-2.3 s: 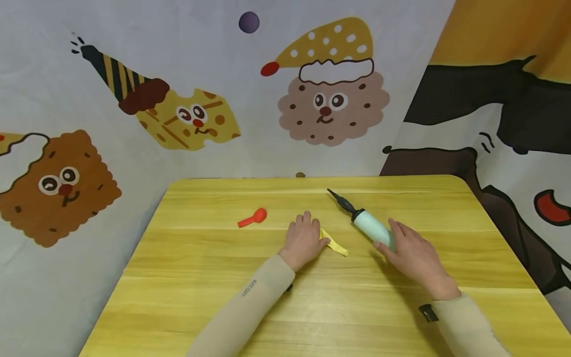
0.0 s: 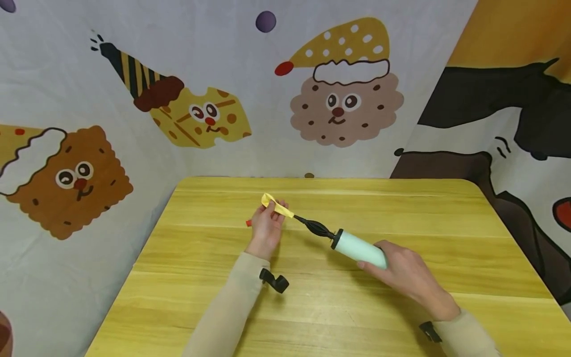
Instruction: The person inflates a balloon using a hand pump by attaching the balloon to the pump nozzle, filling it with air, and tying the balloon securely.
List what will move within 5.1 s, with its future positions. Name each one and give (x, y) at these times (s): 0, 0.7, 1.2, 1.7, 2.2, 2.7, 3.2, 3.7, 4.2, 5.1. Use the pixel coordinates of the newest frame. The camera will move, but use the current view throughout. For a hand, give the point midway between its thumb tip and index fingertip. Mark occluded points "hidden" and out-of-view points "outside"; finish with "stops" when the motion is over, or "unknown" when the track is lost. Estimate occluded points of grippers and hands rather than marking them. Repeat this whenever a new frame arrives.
yellow balloon: (272, 202) (283, 201) (282, 202) (284, 203) (285, 199) (280, 199) (277, 198) (276, 192) (273, 194) (272, 200)
mint green hand pump: (356, 248) (351, 243) (348, 241) (345, 239) (344, 237) (339, 237) (335, 233) (331, 230) (328, 232) (326, 237)
left hand: (273, 200) (278, 199) (290, 201) (295, 202) (294, 200) (289, 198) (287, 198) (284, 191) (286, 196) (278, 200)
right hand: (370, 258) (364, 253) (361, 251) (358, 250) (357, 248) (352, 247) (348, 245) (343, 243) (340, 245) (338, 249)

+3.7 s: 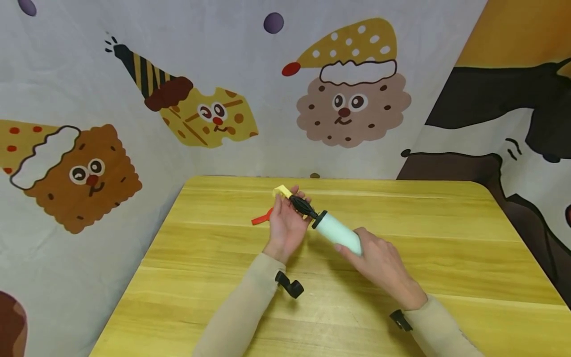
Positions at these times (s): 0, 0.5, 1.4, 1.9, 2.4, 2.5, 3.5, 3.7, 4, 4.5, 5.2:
yellow balloon: (282, 191) (279, 193) (278, 199) (277, 197) (281, 194) (279, 196) (275, 195) (273, 197) (275, 197) (278, 196) (251, 183)
mint green hand pump: (335, 230) (333, 232) (331, 236) (328, 235) (331, 235) (331, 235) (327, 236) (326, 237) (327, 236) (328, 237) (320, 245)
left hand: (289, 190) (291, 196) (284, 199) (288, 198) (290, 194) (287, 196) (286, 198) (286, 199) (284, 196) (287, 197) (273, 195)
right hand: (347, 243) (345, 245) (343, 249) (340, 249) (340, 248) (341, 248) (338, 248) (337, 249) (337, 249) (339, 249) (331, 261)

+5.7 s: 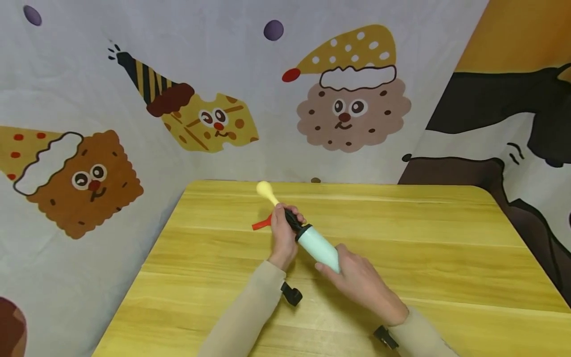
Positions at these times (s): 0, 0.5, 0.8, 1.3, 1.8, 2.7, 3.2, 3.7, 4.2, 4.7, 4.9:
yellow balloon: (265, 189) (249, 184) (261, 192) (240, 184) (260, 188) (260, 189) (241, 193) (248, 190) (242, 194) (241, 187) (236, 188)
mint green hand pump: (318, 247) (318, 251) (313, 248) (318, 256) (308, 247) (308, 250) (317, 266) (307, 253) (315, 263) (311, 253) (319, 263)
left hand: (285, 205) (267, 196) (278, 205) (260, 198) (277, 205) (276, 206) (261, 209) (265, 208) (263, 210) (262, 204) (258, 203)
right hand: (327, 263) (330, 267) (323, 266) (329, 274) (319, 265) (318, 268) (327, 279) (318, 270) (325, 277) (321, 271) (329, 277)

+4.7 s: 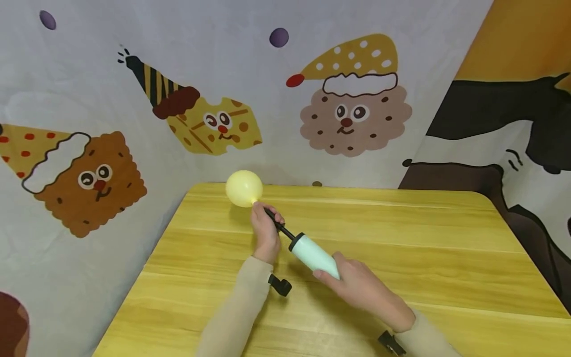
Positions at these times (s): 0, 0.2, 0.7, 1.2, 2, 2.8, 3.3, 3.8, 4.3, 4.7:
yellow balloon: (244, 188) (240, 190) (260, 189) (239, 188) (237, 186) (245, 195) (235, 197) (244, 191) (247, 197) (231, 188)
mint green hand pump: (313, 255) (320, 265) (312, 249) (321, 263) (318, 262) (304, 254) (309, 262) (309, 256) (305, 256) (314, 260)
left hand: (264, 206) (260, 204) (280, 208) (260, 204) (257, 204) (263, 212) (257, 214) (262, 210) (268, 217) (259, 208)

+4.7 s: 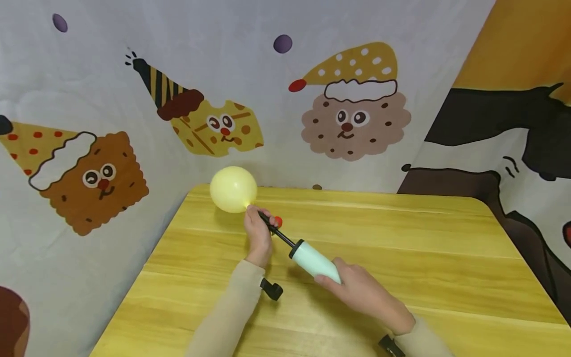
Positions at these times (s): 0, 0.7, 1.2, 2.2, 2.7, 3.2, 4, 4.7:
yellow balloon: (233, 189) (244, 195) (231, 193) (238, 193) (253, 195) (238, 197) (231, 192) (251, 197)
mint green hand pump: (313, 261) (305, 251) (318, 265) (322, 262) (312, 256) (319, 262) (320, 264) (313, 256)
left hand: (259, 209) (269, 212) (259, 213) (267, 214) (271, 214) (267, 216) (258, 211) (276, 218)

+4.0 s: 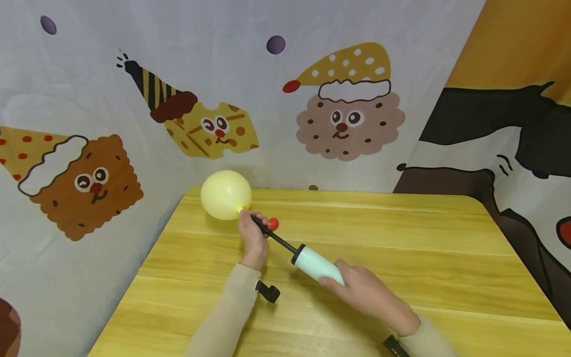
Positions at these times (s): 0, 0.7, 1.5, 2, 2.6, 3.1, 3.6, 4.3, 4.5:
yellow balloon: (226, 194) (246, 199) (233, 199) (246, 199) (234, 193) (253, 173) (279, 178) (291, 189) (293, 188)
mint green hand pump: (316, 265) (309, 258) (315, 266) (306, 260) (320, 262) (384, 246) (417, 247) (424, 250) (425, 252)
left hand: (253, 213) (272, 219) (261, 218) (272, 220) (253, 209) (267, 210) (281, 218) (288, 228) (290, 228)
right hand: (327, 278) (318, 272) (325, 279) (315, 275) (333, 274) (397, 259) (433, 259) (442, 264) (441, 264)

